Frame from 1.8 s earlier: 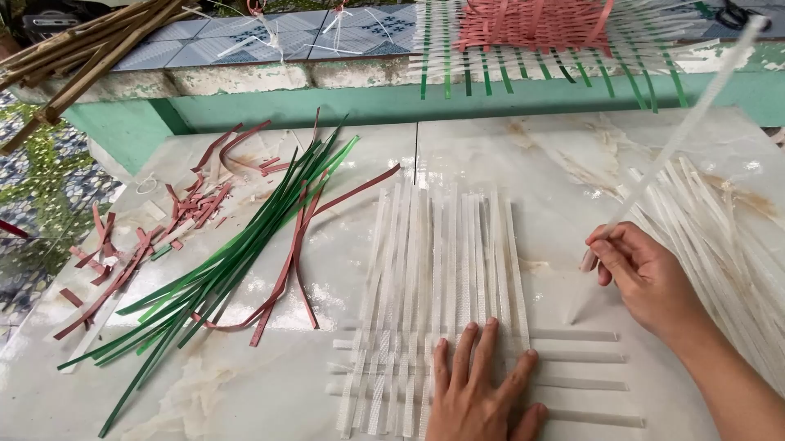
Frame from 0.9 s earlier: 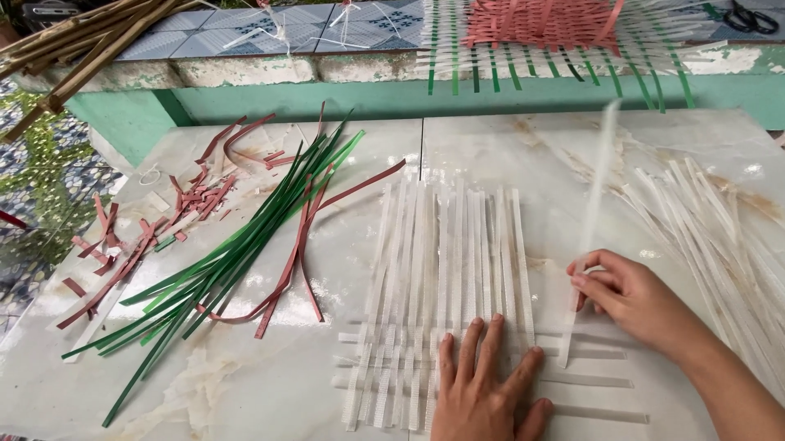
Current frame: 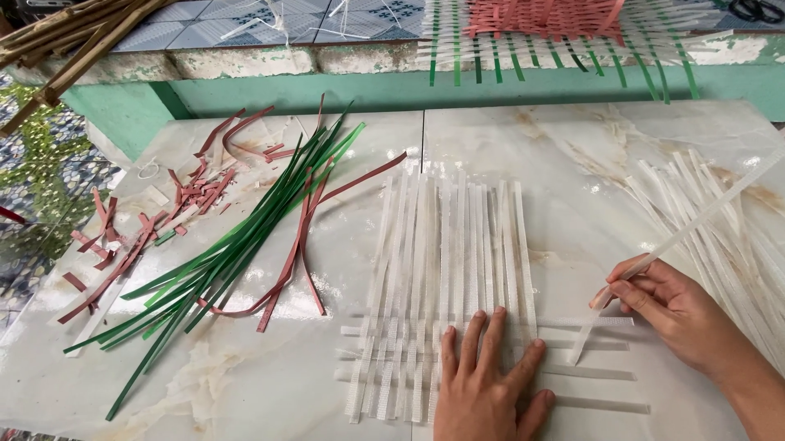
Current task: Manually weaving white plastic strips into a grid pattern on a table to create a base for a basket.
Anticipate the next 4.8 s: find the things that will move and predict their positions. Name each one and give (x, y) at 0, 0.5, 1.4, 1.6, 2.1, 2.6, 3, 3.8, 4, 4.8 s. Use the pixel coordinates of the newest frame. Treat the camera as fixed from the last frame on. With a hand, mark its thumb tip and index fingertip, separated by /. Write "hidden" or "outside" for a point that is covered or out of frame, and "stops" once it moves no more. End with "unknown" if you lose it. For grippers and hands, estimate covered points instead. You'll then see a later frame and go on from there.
white plastic strip: (678, 236) (675, 243) (600, 290) (597, 291) (588, 304) (565, 318) (539, 309) (534, 297) stops
white plastic strip: hidden hidden hidden hidden hidden hidden hidden hidden (718, 263) (741, 251)
right hand: (615, 287)/(607, 285) (623, 296)/(611, 294) (595, 306)/(601, 292) (601, 325)/(599, 324) (600, 397)/(589, 308) (551, 422)/(549, 300) (542, 415)/(546, 303) (649, 345)/(686, 303) (727, 352)/(735, 340) (728, 323)/(738, 337)

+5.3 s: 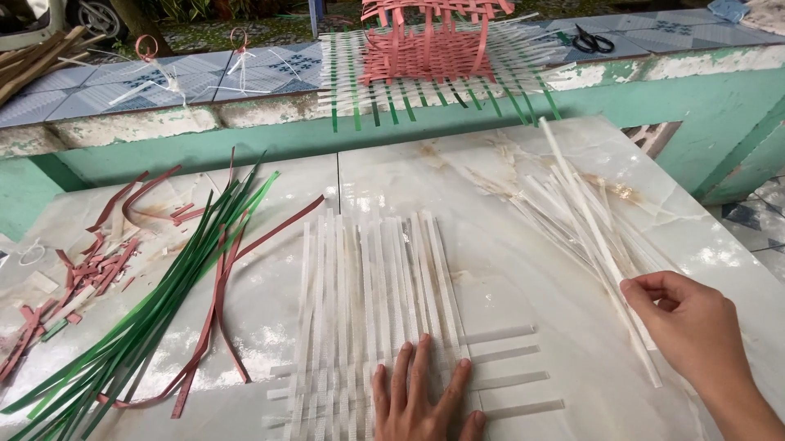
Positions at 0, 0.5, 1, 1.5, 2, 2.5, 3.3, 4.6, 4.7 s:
white plastic strip: (596, 233) (566, 279) stops
white plastic strip: hidden hidden hidden (661, 257) (661, 256) (543, 211) (541, 201) (498, 266) (515, 245)
left hand: (485, 409)/(466, 361) (484, 408)/(465, 361) (482, 410)/(464, 362) (484, 413)/(465, 361) (483, 414)/(463, 363) (483, 414)/(463, 362) (473, 414)/(454, 366) stops
right hand: (626, 289)/(628, 296) (625, 305)/(639, 322) (638, 292)/(642, 310) (635, 303)/(641, 310) (678, 284)/(688, 293) (542, 276)/(533, 258) (506, 268)/(507, 272) (499, 311)/(504, 310) (501, 318)/(507, 320)

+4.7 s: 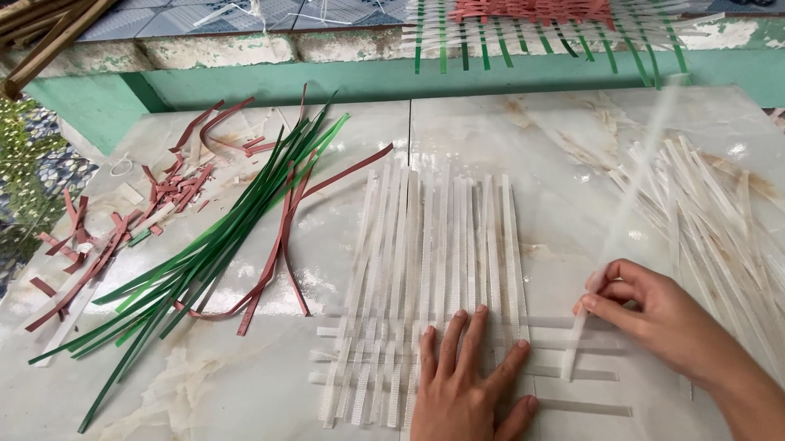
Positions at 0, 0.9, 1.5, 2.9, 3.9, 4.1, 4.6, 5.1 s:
white plastic strip: (676, 263) (676, 263) (676, 263) (676, 263) (676, 263) (676, 263) (711, 291) outside
white plastic strip: (619, 223) (611, 262) (554, 297) (526, 307) stops
right hand: (583, 301)/(589, 305) (595, 319)/(606, 333) (555, 339)/(565, 344) (534, 432)/(530, 317) (589, 377)/(610, 330) (694, 360)/(708, 347) (684, 356)/(692, 375) (760, 375)/(756, 379)

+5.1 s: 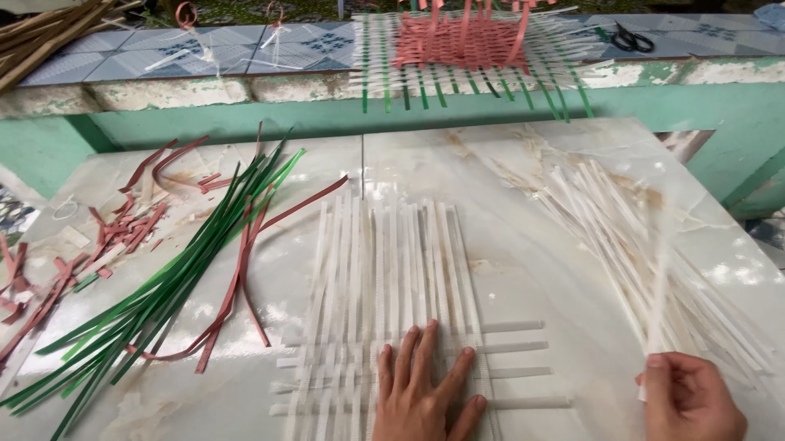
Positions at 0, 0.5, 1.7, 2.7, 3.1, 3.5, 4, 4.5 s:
white plastic strip: (660, 288) (696, 350) (600, 217) (513, 256) (551, 234) (565, 231) (530, 259) (514, 289)
left hand: (485, 398)/(469, 351) (480, 395)/(466, 352) (495, 387)/(461, 326) (505, 403)/(480, 347) (507, 404)/(480, 348) (485, 388)/(478, 353) (505, 403)/(480, 351) (504, 404)/(481, 350)
right hand: (658, 356)/(657, 360) (654, 359)/(663, 373) (527, 277)/(522, 285) (516, 292)/(513, 275) (513, 307)/(518, 302) (521, 311)/(527, 308) (519, 289)/(525, 309) (513, 303)/(515, 287)

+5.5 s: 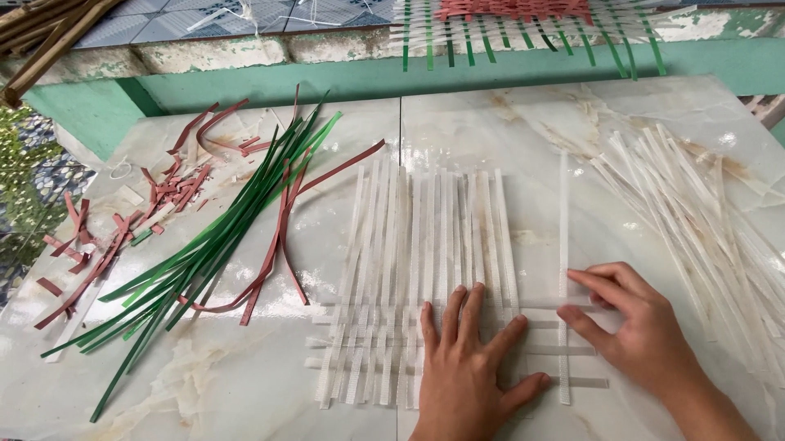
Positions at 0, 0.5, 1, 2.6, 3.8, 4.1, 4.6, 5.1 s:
white plastic strip: (563, 276) (534, 288) (516, 291) (518, 279) stops
left hand: (548, 376)/(524, 320) (547, 373)/(524, 320) (522, 354)/(526, 320) unknown
right hand: (564, 316)/(568, 275) (547, 380)/(533, 298) (527, 392)/(521, 297) (599, 289)/(590, 273) (536, 352)/(545, 288) (529, 361)/(536, 286) (524, 368)/(543, 282) (697, 294)/(706, 284)

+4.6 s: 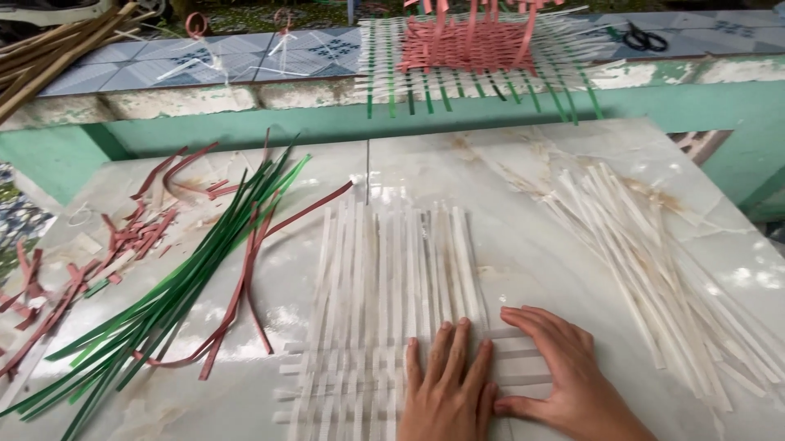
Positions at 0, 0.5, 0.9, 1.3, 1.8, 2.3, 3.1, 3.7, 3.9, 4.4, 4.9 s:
white plastic strip: hidden (601, 256) (601, 256) (597, 248) (619, 235) (618, 230) (634, 238) (532, 204) (562, 193) (587, 228) (552, 200)
left hand: (492, 383)/(487, 342) (507, 397)/(488, 342) (505, 396)/(487, 342) (505, 396)/(488, 342) (505, 396)/(488, 341) (509, 395)/(488, 343) (511, 402)/(487, 345) stops
right hand: (492, 407)/(504, 319) (644, 323)/(652, 313) (638, 315)/(650, 337) (665, 318)/(665, 341) (643, 303)/(642, 316) (596, 343)/(592, 319) (567, 296)/(568, 294) (512, 300)/(510, 301) (513, 309)/(512, 314) (525, 297)/(521, 300) (517, 307)/(517, 309)

